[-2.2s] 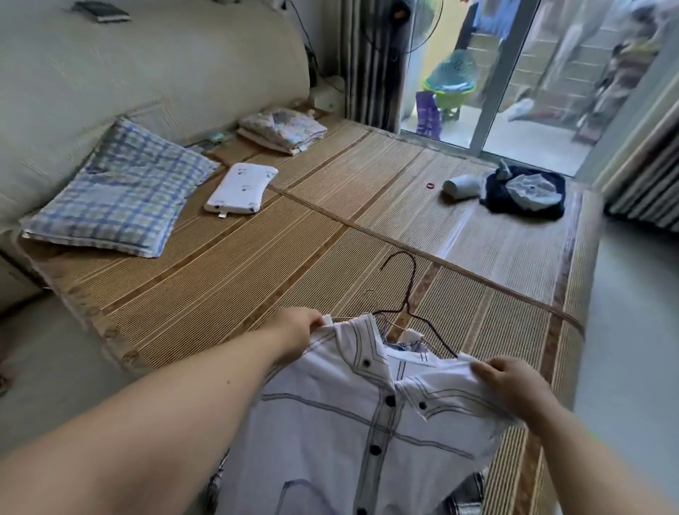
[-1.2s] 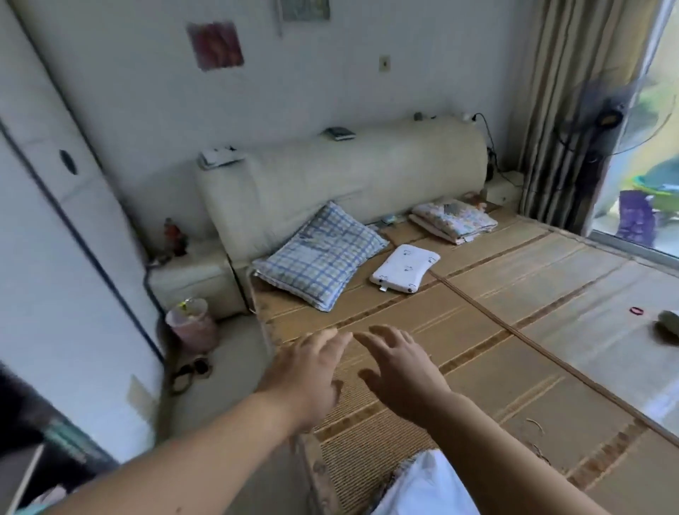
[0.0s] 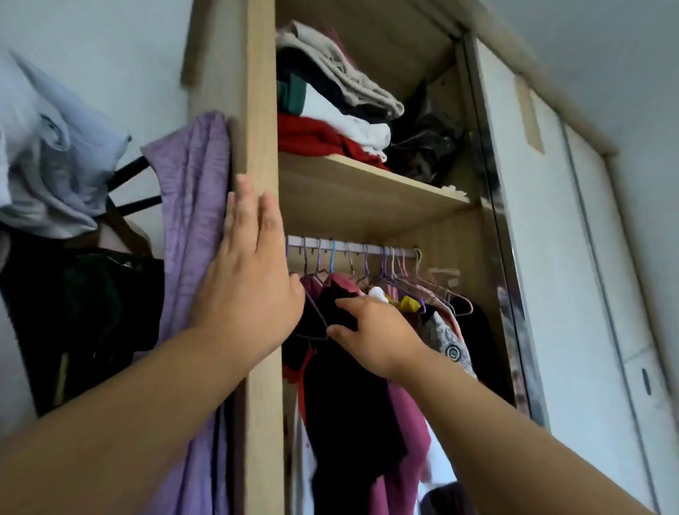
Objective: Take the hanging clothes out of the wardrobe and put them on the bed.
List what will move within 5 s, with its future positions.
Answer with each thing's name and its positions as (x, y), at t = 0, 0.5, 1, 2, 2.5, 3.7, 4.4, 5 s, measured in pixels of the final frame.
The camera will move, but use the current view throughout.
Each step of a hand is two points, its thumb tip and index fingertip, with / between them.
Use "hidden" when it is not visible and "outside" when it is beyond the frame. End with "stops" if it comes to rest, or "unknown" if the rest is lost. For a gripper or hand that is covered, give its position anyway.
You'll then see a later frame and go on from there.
white camisole with red trim on hanger: (304, 435) (311, 397) (314, 391) outside hidden hidden hidden hidden
left hand: (294, 269)/(266, 185) (271, 255)/(245, 167) (271, 255)/(247, 171) (500, 476)/(505, 502) unknown
right hand: (329, 324)/(335, 300) (322, 302)/(317, 300) (353, 268)/(350, 274) outside unknown

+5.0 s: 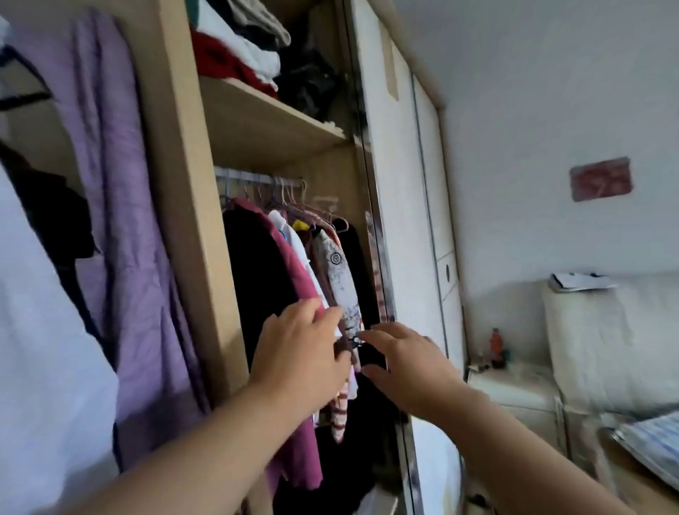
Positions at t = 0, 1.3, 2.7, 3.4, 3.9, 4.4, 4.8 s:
black top on purple hanger: (255, 287) (241, 286) (401, 364) outside hidden hidden hidden
left hand: (351, 345)/(345, 298) (205, 169)/(181, 111) (335, 290)/(327, 272) outside unknown
right hand: (358, 361)/(350, 324) (243, 209)/(235, 211) (454, 272)/(454, 281) outside unknown

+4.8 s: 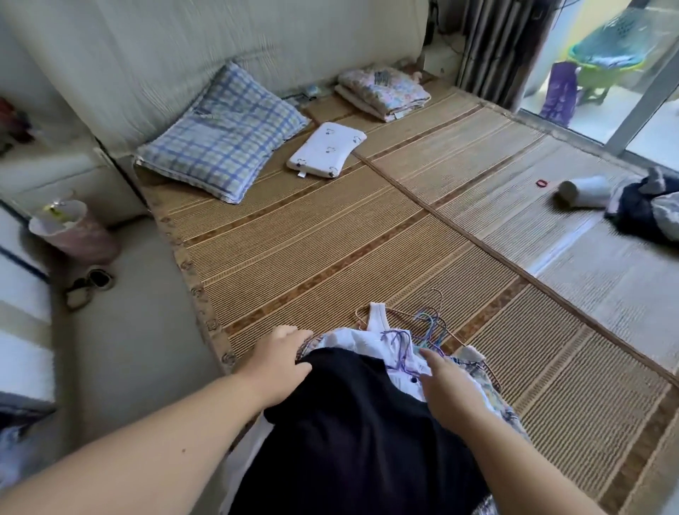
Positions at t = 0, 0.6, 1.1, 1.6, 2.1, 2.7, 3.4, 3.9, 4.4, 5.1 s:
black top on purple hanger: (355, 446) hidden hidden hidden hidden hidden hidden hidden outside hidden
magenta shirt on purple hanger: hidden hidden hidden hidden hidden hidden hidden outside outside (360, 473)
left hand: (309, 359)/(311, 324) outside unknown
right hand: (423, 375)/(419, 344) outside unknown

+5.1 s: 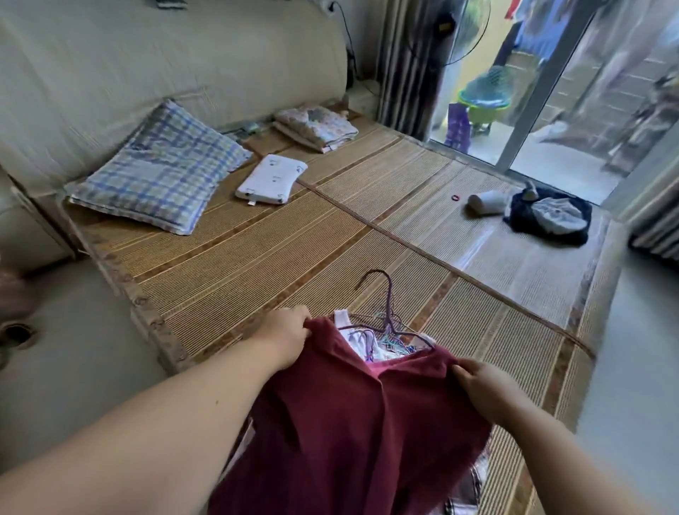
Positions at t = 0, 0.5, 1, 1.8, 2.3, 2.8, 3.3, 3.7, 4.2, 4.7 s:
magenta shirt on purple hanger: (361, 435) (370, 398) (283, 366) stops
left hand: (310, 323)/(306, 324) (326, 335)/(317, 307) (179, 313)/(172, 267) unknown
right hand: (447, 363)/(439, 361) (417, 351)/(430, 328) (208, 301)/(198, 266) unknown

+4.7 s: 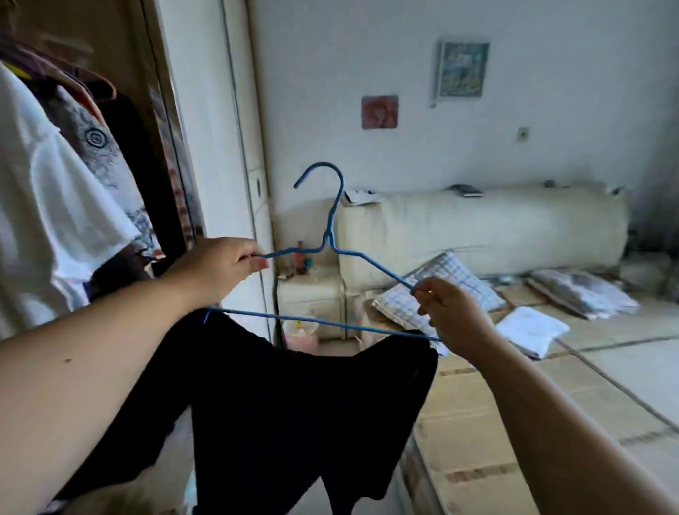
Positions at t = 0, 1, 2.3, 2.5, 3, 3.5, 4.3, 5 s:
black skirt on blue hanger: (297, 419) outside hidden hidden hidden hidden hidden hidden
white collared shirt on purple hanger: (48, 223) (48, 223) (48, 223) (48, 223) (48, 223) (48, 223) outside (124, 178)
left hand: (269, 261)/(265, 268) outside (445, 379)/(439, 331) (328, 340)/(323, 290) (124, 196)/(97, 139) outside unknown
right hand: (415, 295)/(410, 301) outside (456, 381)/(445, 340) (342, 346)/(329, 303) (114, 191)/(96, 142) outside outside (132, 92)/(132, 99)

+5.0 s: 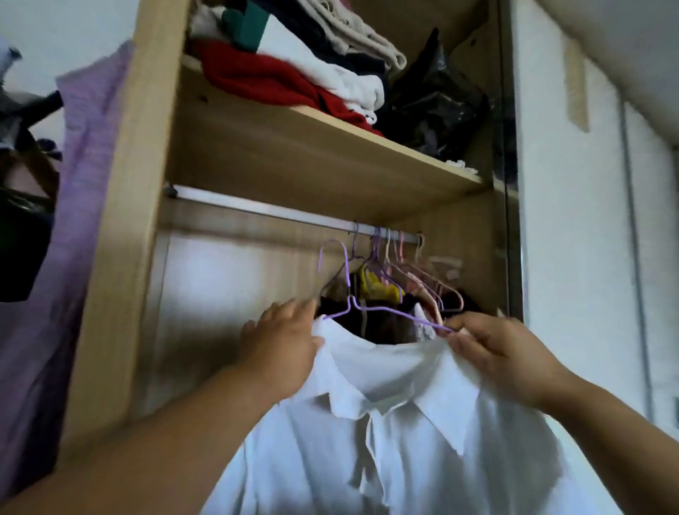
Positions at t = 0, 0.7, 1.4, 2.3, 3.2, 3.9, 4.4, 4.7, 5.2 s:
bunch of assorted clothes on hangers: (398, 319) (398, 319) (398, 319) (398, 319) (398, 319) (398, 319) (379, 361) (356, 361) (261, 365)
left hand: (321, 334)/(314, 300) outside unknown

